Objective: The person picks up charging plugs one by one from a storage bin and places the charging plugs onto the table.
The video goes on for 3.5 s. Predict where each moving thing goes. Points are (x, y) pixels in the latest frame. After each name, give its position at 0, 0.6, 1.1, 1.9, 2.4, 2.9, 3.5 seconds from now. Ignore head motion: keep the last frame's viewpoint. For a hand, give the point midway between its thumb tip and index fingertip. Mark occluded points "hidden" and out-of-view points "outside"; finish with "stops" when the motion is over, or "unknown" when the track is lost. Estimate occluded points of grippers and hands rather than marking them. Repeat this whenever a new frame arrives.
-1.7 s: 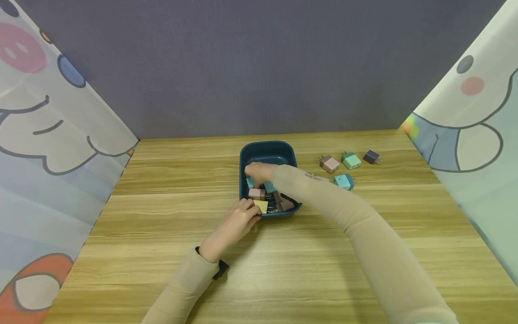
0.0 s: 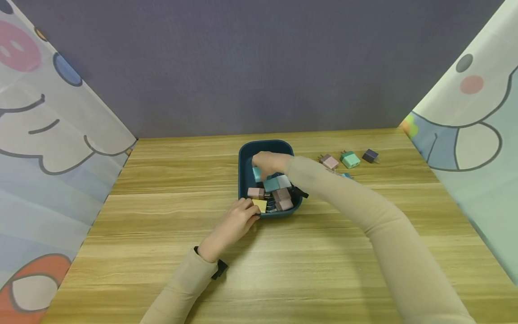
teal two-tone charging plug: (257, 174) (264, 171) (273, 169) (293, 164) (306, 162) (319, 159) hidden
right hand: (255, 176) (263, 173) (271, 171) (293, 164) (306, 162) (320, 159) unknown

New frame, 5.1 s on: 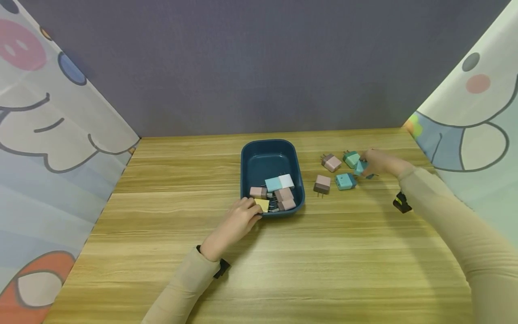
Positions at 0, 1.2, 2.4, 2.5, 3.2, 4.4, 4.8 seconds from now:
teal two-tone charging plug: (362, 167) (362, 173) (367, 176) stops
right hand: (366, 168) (367, 172) (369, 176) (368, 176) (367, 174) (348, 161) (333, 159)

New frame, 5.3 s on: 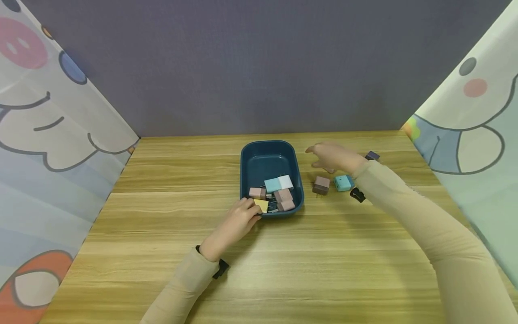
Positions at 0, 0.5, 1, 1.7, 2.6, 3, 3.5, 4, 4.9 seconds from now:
pink charging plug: (257, 193) (257, 193) (257, 193) (257, 193) (253, 193) (254, 192) (255, 189) (259, 182) (279, 166)
right hand: (311, 159) (288, 164) (269, 175) (252, 188) (253, 197) (253, 195) (256, 191) (256, 183) (281, 169)

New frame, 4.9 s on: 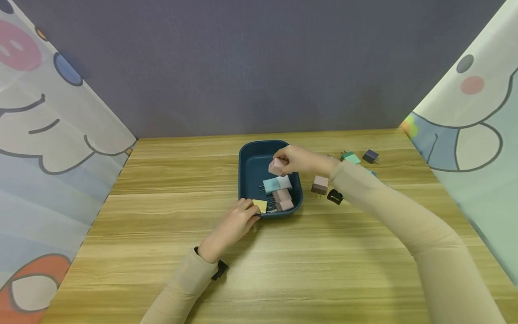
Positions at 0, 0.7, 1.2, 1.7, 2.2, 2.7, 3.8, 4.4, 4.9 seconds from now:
pink charging plug: (277, 167) (300, 160) (319, 156) (340, 153) (361, 151) (377, 154) (391, 168) (394, 171) (395, 171)
right hand: (279, 169) (302, 156) (324, 152) (346, 148) (367, 146) (385, 147) (401, 163) (404, 165) (406, 165)

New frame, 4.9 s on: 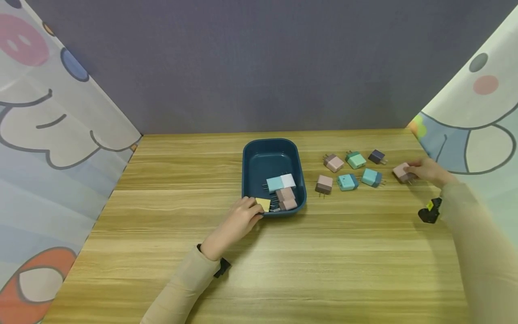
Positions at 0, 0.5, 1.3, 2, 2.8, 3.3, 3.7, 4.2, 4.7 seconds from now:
right hand: (413, 166) (417, 166) (415, 162) (393, 153) (351, 149) (325, 154) (305, 161) (286, 169) (275, 178)

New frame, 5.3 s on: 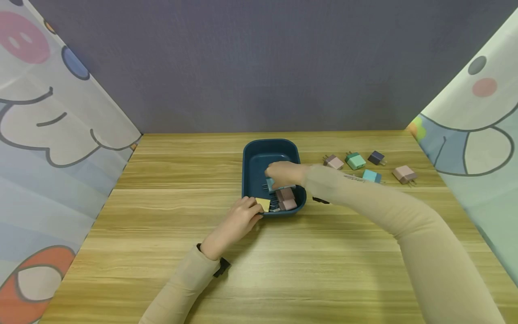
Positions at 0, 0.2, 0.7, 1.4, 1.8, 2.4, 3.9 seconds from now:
light blue charging plug: (271, 184) (270, 184) (270, 186) (270, 187) (268, 185) (267, 177) (301, 174)
right hand: (269, 187) (269, 189) (270, 192) (269, 193) (265, 192) (266, 182) (300, 175)

